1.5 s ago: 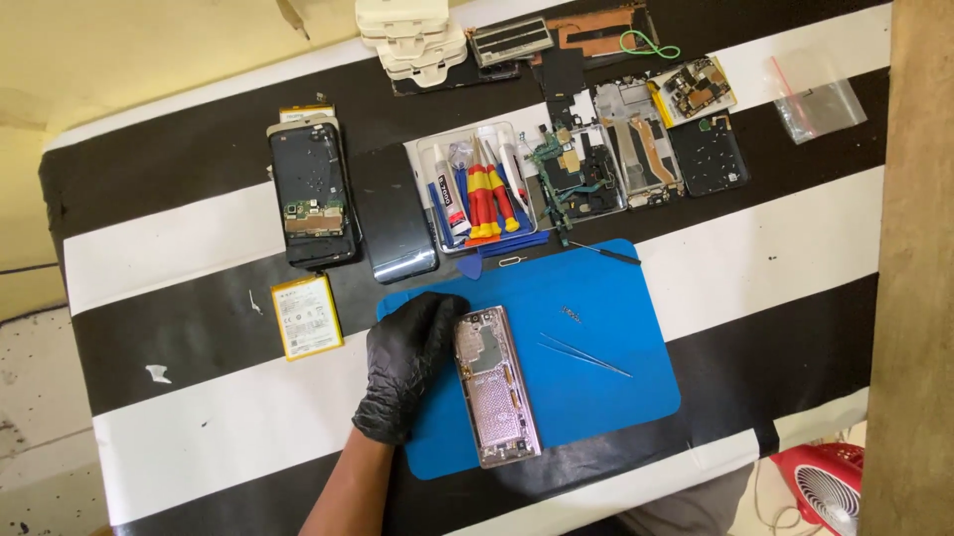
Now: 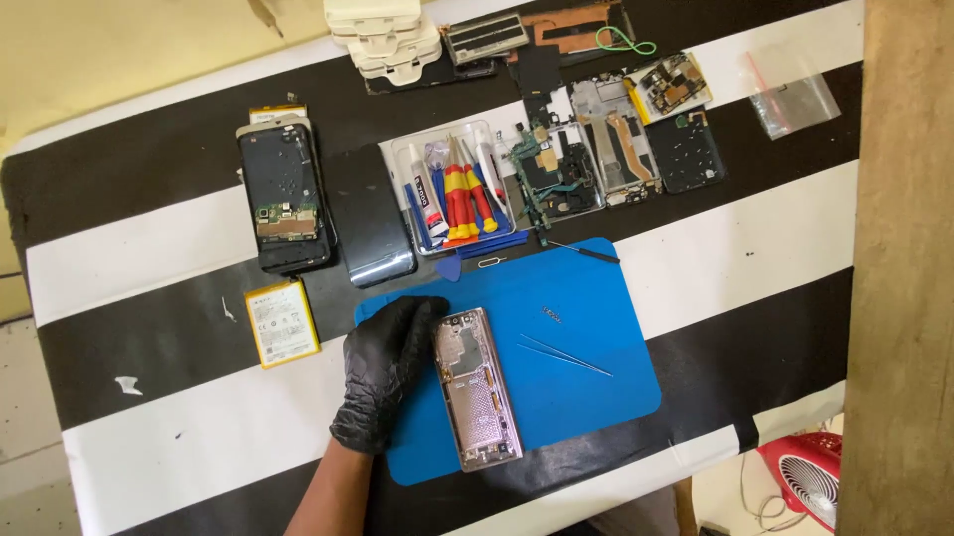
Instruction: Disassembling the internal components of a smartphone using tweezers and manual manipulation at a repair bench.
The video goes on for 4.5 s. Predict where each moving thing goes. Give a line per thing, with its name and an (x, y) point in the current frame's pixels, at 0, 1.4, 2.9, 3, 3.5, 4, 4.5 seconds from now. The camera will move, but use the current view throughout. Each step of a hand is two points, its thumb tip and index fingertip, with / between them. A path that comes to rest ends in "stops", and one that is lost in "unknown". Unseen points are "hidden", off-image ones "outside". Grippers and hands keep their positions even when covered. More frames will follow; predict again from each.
metal tweezers: (566, 356) (547, 343) (629, 285) (625, 282) (632, 283) (605, 327) (583, 332)
right hand: (694, 508)/(695, 509) (544, 352)/(549, 345) (631, 287)/(622, 272) (633, 290)/(618, 274) (644, 285)/(630, 278) (619, 337)/(605, 322) (598, 326)/(579, 329)

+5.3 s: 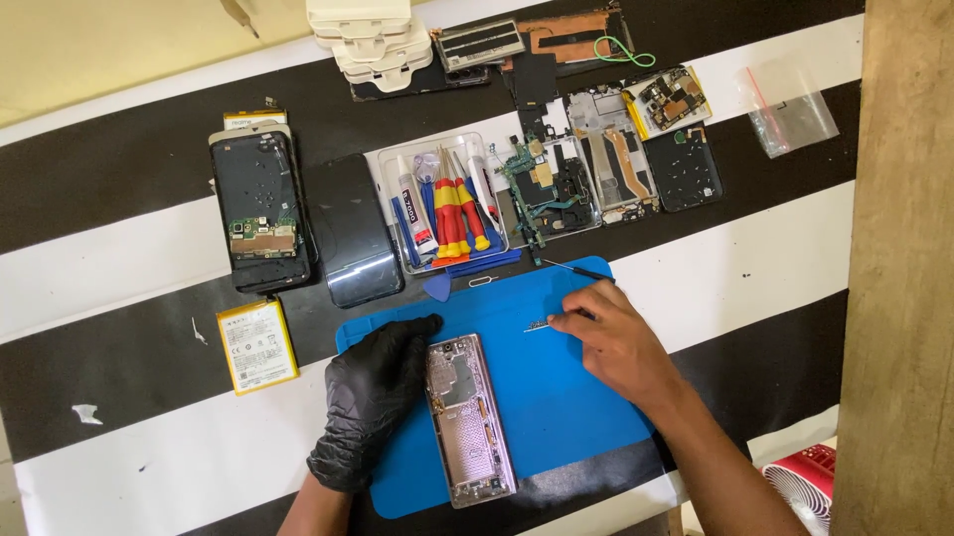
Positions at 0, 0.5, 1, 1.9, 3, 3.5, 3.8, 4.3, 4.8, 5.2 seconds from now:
metal tweezers: (558, 322) (555, 312) (559, 315) (556, 312) (553, 313) (571, 321) (580, 337) (594, 363) stops
right hand: (572, 324)/(551, 322) (575, 310)/(548, 312) (584, 312)/(552, 312) (553, 313)/(548, 307) (553, 304)/(544, 305) (571, 324)/(562, 323) (555, 377)/(553, 363) (508, 457)/(498, 432) (513, 460)/(486, 434) (513, 463)/(491, 446)

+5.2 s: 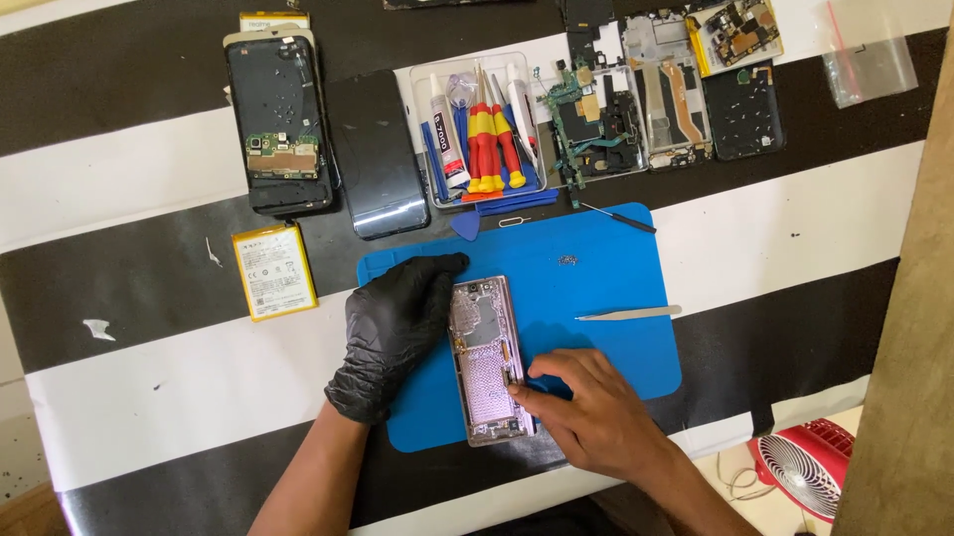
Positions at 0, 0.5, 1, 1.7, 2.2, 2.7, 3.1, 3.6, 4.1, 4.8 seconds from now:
left hand: (447, 280)/(458, 259) (447, 282)/(456, 259) (448, 281)/(457, 256) (399, 261)/(420, 238) (414, 262)/(435, 239) (427, 271)/(440, 248) (430, 271)/(443, 248) (428, 273)/(445, 250) (431, 273)/(446, 250) (441, 286)/(458, 251)
right hand: (537, 407)/(516, 389) (537, 450)/(522, 430) (530, 446)/(516, 436) (502, 344)/(482, 309) (479, 322)/(467, 296) (471, 365)/(460, 338) (476, 398)/(476, 358) (479, 398)/(478, 354) (493, 363)/(498, 319) (516, 417)/(534, 383)

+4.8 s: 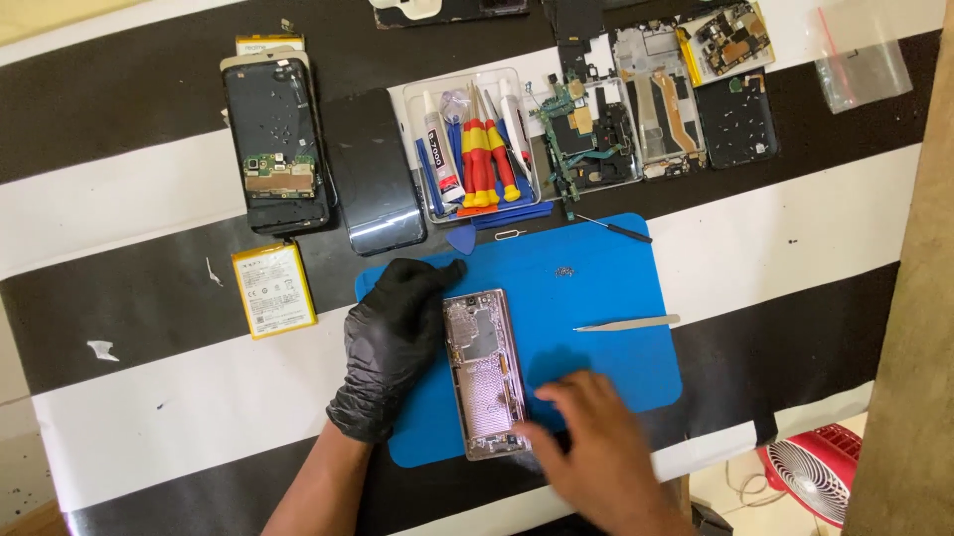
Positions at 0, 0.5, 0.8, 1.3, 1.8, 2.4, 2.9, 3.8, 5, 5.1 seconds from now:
metal tweezers: (628, 323) (628, 323) (628, 323) (629, 334) (645, 372) (562, 330) (562, 342) (584, 298) (599, 269) (598, 272)
pink opened smartphone chassis: (486, 374) (477, 374) (482, 365) (468, 350) (472, 355) (472, 356) (473, 356) (475, 327) (494, 333) (492, 332)
left hand: (439, 298)/(454, 263) (426, 310)/(451, 298) (412, 304)/(475, 253) (433, 294)/(476, 242) (438, 302)/(472, 247) (425, 294)/(466, 256) (433, 290)/(474, 257) (430, 255)/(487, 219) (463, 248)/(513, 229) (484, 251)/(529, 233)
right hand: (516, 427)/(534, 392) (507, 417)/(520, 398) (508, 408)/(505, 381) (635, 346)/(643, 333) (608, 373)/(625, 361) (556, 320)/(548, 327) (548, 333)/(541, 341) (565, 310)/(561, 296) (579, 257)/(578, 273) (579, 258)/(578, 274)

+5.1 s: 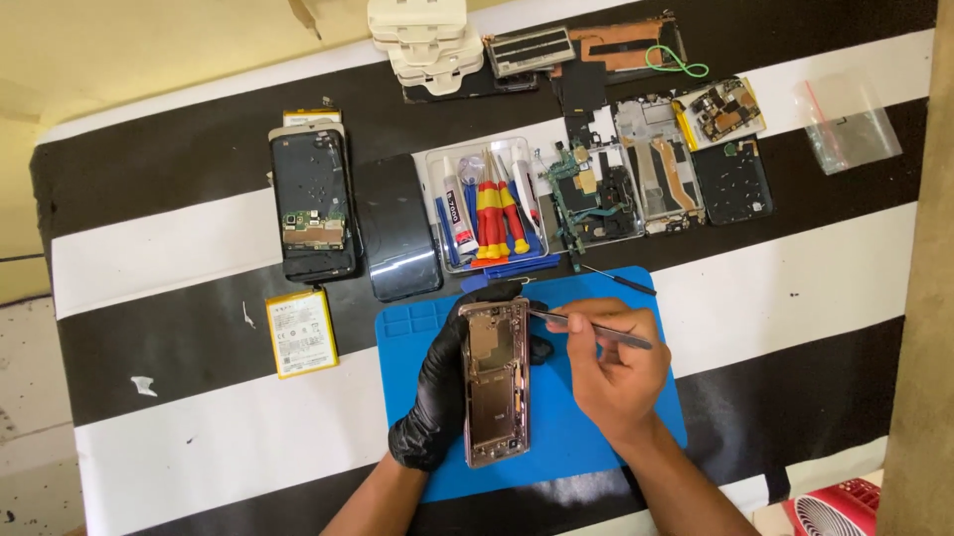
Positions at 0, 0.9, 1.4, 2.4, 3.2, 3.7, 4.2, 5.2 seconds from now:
metal tweezers: (590, 329) (582, 318) (568, 319) (569, 337) (571, 330) (570, 343) (570, 341) (578, 344)
pink opened smartphone chassis: (496, 381) (500, 382) (498, 391) (504, 409) stops
left hand: (490, 305)/(533, 287) (462, 290)/(515, 301) (473, 294)/(511, 294) (488, 329)/(524, 317) (488, 327)/(522, 317) (491, 329)/(524, 324) (492, 331)/(525, 327) (506, 332)/(527, 322)
right hand: (576, 313)/(576, 329) (573, 306)/(562, 323) (562, 308)/(556, 325) (559, 334)/(559, 328) (569, 337)/(567, 324) (564, 348)/(553, 334) (564, 345)/(554, 334) (568, 341)/(563, 327)

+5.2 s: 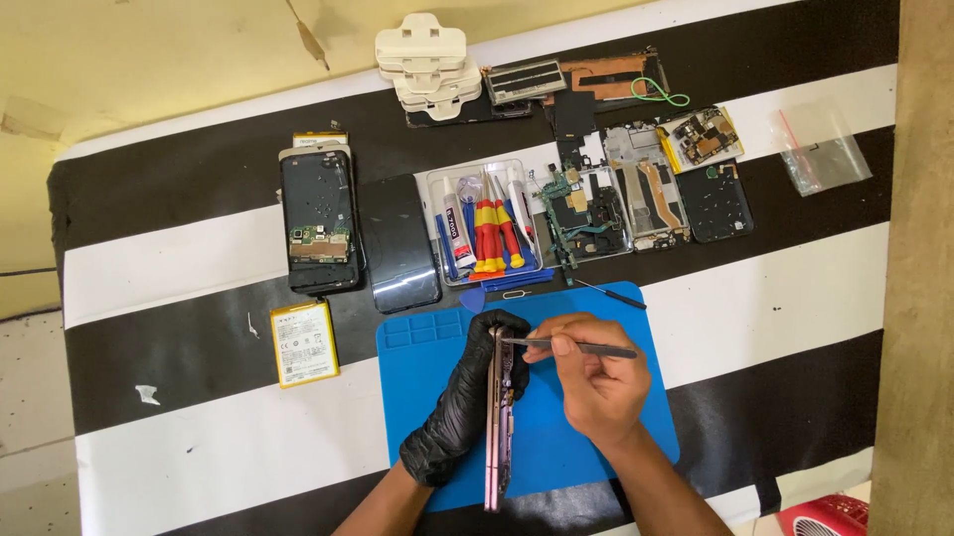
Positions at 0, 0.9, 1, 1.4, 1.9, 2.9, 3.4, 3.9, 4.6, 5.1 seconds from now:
metal tweezers: (569, 347) (569, 365) (570, 368) (575, 358) (567, 385) (580, 354) stops
right hand: (559, 344)/(555, 331) (555, 358)/(548, 357) (553, 361)/(546, 359) (559, 350)/(555, 350) (552, 379)/(545, 380) (569, 350)/(562, 345) (562, 358)/(555, 346) stops

